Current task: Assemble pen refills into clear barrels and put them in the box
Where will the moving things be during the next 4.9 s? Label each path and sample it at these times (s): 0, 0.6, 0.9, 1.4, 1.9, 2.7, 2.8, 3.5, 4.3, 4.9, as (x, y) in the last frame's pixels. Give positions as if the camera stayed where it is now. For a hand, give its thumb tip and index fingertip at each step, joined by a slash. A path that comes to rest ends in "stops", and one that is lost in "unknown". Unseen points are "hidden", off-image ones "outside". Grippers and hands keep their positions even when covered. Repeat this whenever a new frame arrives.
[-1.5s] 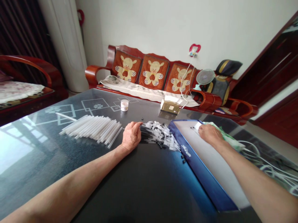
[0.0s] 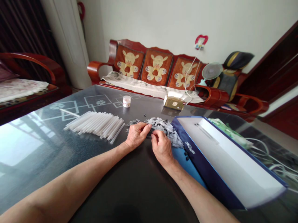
clear pen barrel: hidden hidden hidden hidden hidden (116, 138) (116, 139) (122, 126) (141, 127) (138, 126)
thin pen refill: (152, 131) (165, 127) (160, 137) (153, 132) (157, 133) (150, 144) (151, 146) (156, 135) (165, 141) (158, 133)
left hand: (150, 124)/(144, 134) (148, 129)/(150, 125) (148, 129)/(148, 130) (150, 130)/(152, 128) (152, 133)/(152, 129) (124, 126)/(124, 125) (124, 126)/(124, 125) (129, 121)/(133, 116) (148, 130)/(151, 126) (144, 130)/(151, 125)
right hand: (154, 135)/(152, 134) (173, 131)/(170, 130) (171, 136)/(167, 137) (155, 133)/(155, 129) (158, 131)/(157, 132) (156, 132)/(157, 129) (155, 133)/(158, 128) (157, 132)/(156, 131) (154, 133)/(156, 131) (162, 131)/(160, 130)

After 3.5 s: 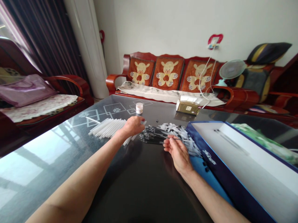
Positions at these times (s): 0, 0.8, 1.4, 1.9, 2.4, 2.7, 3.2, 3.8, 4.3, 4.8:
clear pen barrel: (135, 132) (153, 133) (151, 132) (154, 135) (149, 134) (153, 135) (153, 136) (151, 138) (152, 139) (155, 139)
thin pen refill: (169, 142) (179, 148) (171, 139) (167, 139) hidden hidden hidden hidden hidden hidden
small black pen plug: hidden hidden hidden hidden hidden hidden hidden (178, 148) (175, 148) (166, 139)
left hand: (142, 127)/(145, 122) (161, 136)/(163, 132) (157, 136)/(163, 131) (163, 141)/(166, 138) (162, 137)/(160, 138) (163, 140)/(168, 135) (161, 139)/(168, 134) (165, 140)/(163, 138) (166, 141)/(163, 140) (164, 142)/(163, 141)
right hand: (170, 138)/(168, 137) (166, 140)/(169, 137) (175, 138)/(173, 136) (171, 139)/(170, 138) (180, 135)/(176, 136) (176, 136)/(177, 137) (168, 140)/(165, 134) (182, 147)/(179, 147) (176, 146)/(176, 148) (168, 141)/(168, 139)

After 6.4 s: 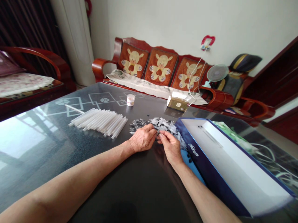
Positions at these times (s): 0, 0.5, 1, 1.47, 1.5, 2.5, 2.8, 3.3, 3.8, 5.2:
clear pen barrel: (147, 132) (148, 131) (148, 132) (150, 135) (150, 135) (149, 132) (150, 132) (151, 131) (151, 120) (145, 133)
left hand: (156, 135)/(155, 136) (157, 135)/(156, 134) (157, 136)/(156, 136) (158, 136)/(157, 137) (159, 137)/(158, 137) (157, 135)/(156, 136) (157, 136)/(157, 135) (158, 136)/(158, 135) (158, 128)/(157, 132) (156, 135)/(153, 135)
right hand: (160, 134)/(159, 131) (160, 133)/(159, 132) (160, 134)/(159, 134) (162, 132)/(158, 136) (162, 132)/(158, 137) (163, 130)/(158, 136) (161, 131)/(157, 138) (161, 132)/(156, 136) (164, 132)/(158, 135) (166, 143)/(163, 144)

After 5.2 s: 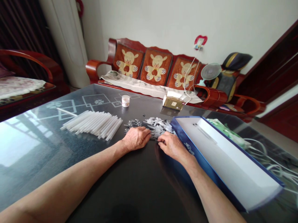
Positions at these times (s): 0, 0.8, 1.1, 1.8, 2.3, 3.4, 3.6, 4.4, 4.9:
clear pen barrel: (141, 133) (139, 132) (139, 132) (137, 131) (144, 132) (148, 134) (150, 134) (200, 132) (202, 134)
translucent pen cap: hidden (170, 126) (171, 125) (162, 124) (157, 131) (154, 133) (155, 134) hidden hidden
left hand: (151, 135)/(149, 135) (150, 133)/(148, 134) (150, 134)/(148, 135) (150, 134)/(151, 131) (150, 134)/(153, 130) (151, 136)/(147, 139) (151, 135)/(147, 136) (143, 127)/(149, 120) (141, 125)/(144, 121)
right hand: (161, 142)/(158, 143) (173, 131)/(168, 126) (173, 128)/(169, 123) (163, 126)/(163, 123) (159, 132)/(161, 129) (154, 134)/(156, 133) (154, 133)/(155, 133) (208, 139)/(207, 140) (173, 127)/(171, 129)

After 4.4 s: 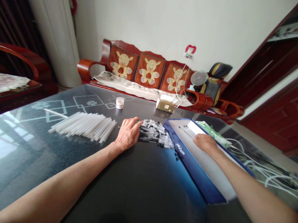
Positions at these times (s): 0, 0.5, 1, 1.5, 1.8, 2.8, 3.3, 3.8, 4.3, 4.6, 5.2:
clear pen barrel: hidden hidden hidden hidden hidden (116, 128) (122, 123) (129, 115) (134, 120) (132, 126) (135, 129)
thin pen refill: hidden hidden (139, 140) (139, 140) (139, 140) (140, 143) (139, 140) (141, 139) (152, 138) (165, 131) (160, 131)
left hand: (138, 129)/(143, 123) (135, 127)/(138, 123) (122, 122)/(121, 123) (116, 127)/(114, 125) (114, 128)/(113, 126) (117, 126)/(115, 126) (123, 116)/(123, 114) (129, 117)/(129, 112) (132, 125)/(138, 118) (140, 128)/(143, 123) (138, 133)/(144, 129)
right hand: (197, 140)/(196, 141) (166, 129)/(164, 131) (146, 142)/(143, 140) (146, 142)/(142, 141) (145, 142)/(142, 142) (144, 142)/(142, 144) (145, 140)/(144, 142) (151, 142)/(144, 139) (152, 139)/(148, 134) (164, 130)/(160, 128) (161, 130)/(159, 129)

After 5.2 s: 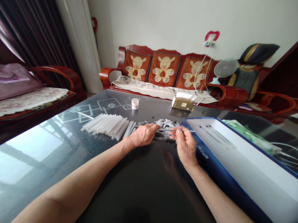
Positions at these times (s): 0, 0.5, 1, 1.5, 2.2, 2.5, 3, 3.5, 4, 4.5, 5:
clear pen barrel: (150, 128) (155, 132) (155, 133) (153, 133) (152, 135) (152, 135) (152, 135) (156, 135) stops
thin pen refill: (176, 131) (166, 133) hidden hidden hidden hidden hidden hidden hidden hidden hidden
small black pen plug: hidden hidden hidden hidden (173, 144) (173, 144) (172, 143) (166, 136) stops
left hand: (154, 132)/(160, 129) (164, 137)/(163, 135) (162, 136)/(164, 133) (159, 136)/(164, 130) (160, 138)/(162, 135) (160, 139)/(162, 135) (160, 139)/(162, 136) stops
right hand: (178, 129)/(176, 129) (166, 134)/(166, 132) (173, 131)/(175, 132) (174, 139)/(169, 137) (171, 145)/(170, 142) (176, 144)/(174, 142) (175, 143)/(175, 143) (167, 139)/(167, 137) (167, 140)/(165, 138) (167, 140)/(165, 139) (166, 141)/(165, 137)

